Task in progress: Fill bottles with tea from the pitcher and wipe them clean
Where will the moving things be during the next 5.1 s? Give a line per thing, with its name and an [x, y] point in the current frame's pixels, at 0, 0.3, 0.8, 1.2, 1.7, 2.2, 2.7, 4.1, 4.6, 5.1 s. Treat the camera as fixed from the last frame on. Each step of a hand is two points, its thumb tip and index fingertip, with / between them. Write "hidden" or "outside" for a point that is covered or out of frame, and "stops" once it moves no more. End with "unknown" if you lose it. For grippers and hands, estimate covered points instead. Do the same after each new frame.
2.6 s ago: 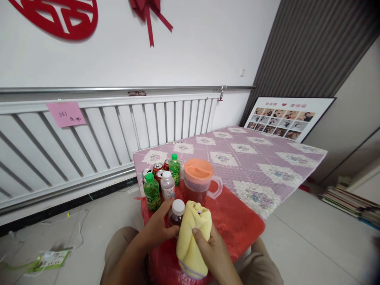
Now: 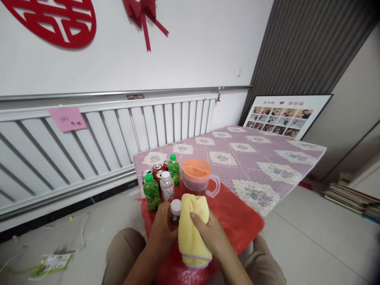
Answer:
yellow cloth: [194, 230] [198, 245] [198, 244] [189, 234] [191, 239] [189, 239] [188, 222] [185, 240] stops
left hand: [180, 224]/[176, 206] [179, 224]/[175, 205] [177, 214]/[181, 199] [174, 212]/[174, 198] [174, 210]/[170, 200] [171, 210]/[175, 198] [173, 209]/[174, 197] [174, 208]/[173, 197] [168, 225]/[177, 199] [176, 219]/[176, 201]
right hand: [194, 212]/[191, 206] [196, 225]/[194, 218] [195, 224]/[194, 216] [189, 218]/[189, 207] [190, 221]/[189, 212] [189, 221]/[189, 206] [187, 206]/[188, 196] [186, 228]/[186, 215] [188, 225]/[189, 211] [187, 228]/[185, 217]

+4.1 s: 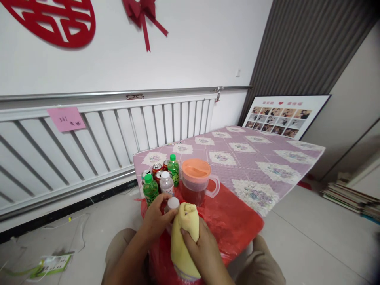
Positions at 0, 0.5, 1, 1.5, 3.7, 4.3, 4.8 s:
yellow cloth: [185, 241] [187, 239] [186, 240] [187, 240] [180, 212] [194, 229] [191, 232]
left hand: [174, 209]/[173, 197] [168, 225]/[177, 199] [175, 220]/[176, 201] [174, 224]/[173, 198] [181, 222]/[176, 198] [175, 224]/[173, 199] [173, 214]/[167, 195]
right hand: [185, 228]/[185, 215] [188, 226]/[189, 212] [186, 228]/[185, 217] [188, 228]/[187, 215] [176, 198]/[172, 193] [191, 211]/[187, 213] [190, 216]/[188, 212]

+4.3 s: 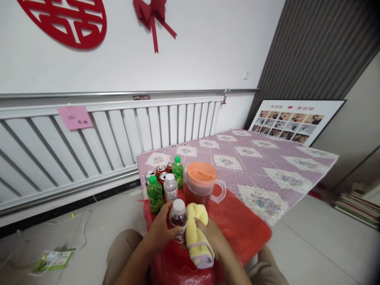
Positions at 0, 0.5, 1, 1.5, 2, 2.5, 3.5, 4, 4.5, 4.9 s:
yellow cloth: [198, 235] [195, 239] [192, 238] [194, 248] [188, 238] [192, 247] [191, 243] [191, 237] [191, 238] [191, 240]
left hand: [179, 228]/[177, 202] [177, 218]/[171, 198] [176, 215]/[173, 201] [176, 213]/[172, 193] [177, 212]/[179, 199] [178, 210]/[177, 198] [177, 213]/[179, 195] [178, 213]/[178, 200] stops
right hand: [196, 216]/[191, 217] [195, 222]/[192, 217] [192, 222]/[189, 217] [195, 230]/[193, 223] [190, 221]/[189, 211] [193, 230]/[191, 223] [194, 228]/[192, 215] [193, 222]/[192, 213] [194, 224]/[193, 214] [193, 226]/[191, 216]

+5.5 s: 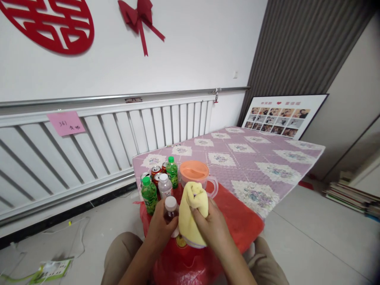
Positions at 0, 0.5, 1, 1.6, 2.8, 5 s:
white-capped bottle of tea: [172, 216] [171, 216] [171, 215] [173, 218] [176, 218] [184, 216]
yellow cloth: [194, 215] [178, 205] [189, 237] [215, 240] [227, 230] [230, 216]
left hand: [178, 216]/[172, 198] [182, 217]/[174, 198] [175, 217]/[169, 199] [176, 216]/[170, 201] [174, 217]/[164, 204] [178, 221]/[167, 204]
right hand: [194, 206]/[192, 197] [176, 192]/[173, 188] [188, 219]/[184, 219] [213, 222]/[210, 214] [217, 224]/[215, 207] [221, 195]/[217, 192]

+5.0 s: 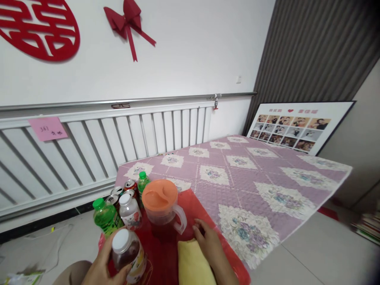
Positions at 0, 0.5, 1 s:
white-capped bottle of tea: [129, 256] [126, 259] [116, 263]
left hand: [126, 259]/[122, 232] [121, 267]/[130, 233] [98, 240]/[98, 247]
right hand: [195, 225]/[193, 220] [201, 234]/[200, 230] [149, 243]/[153, 265]

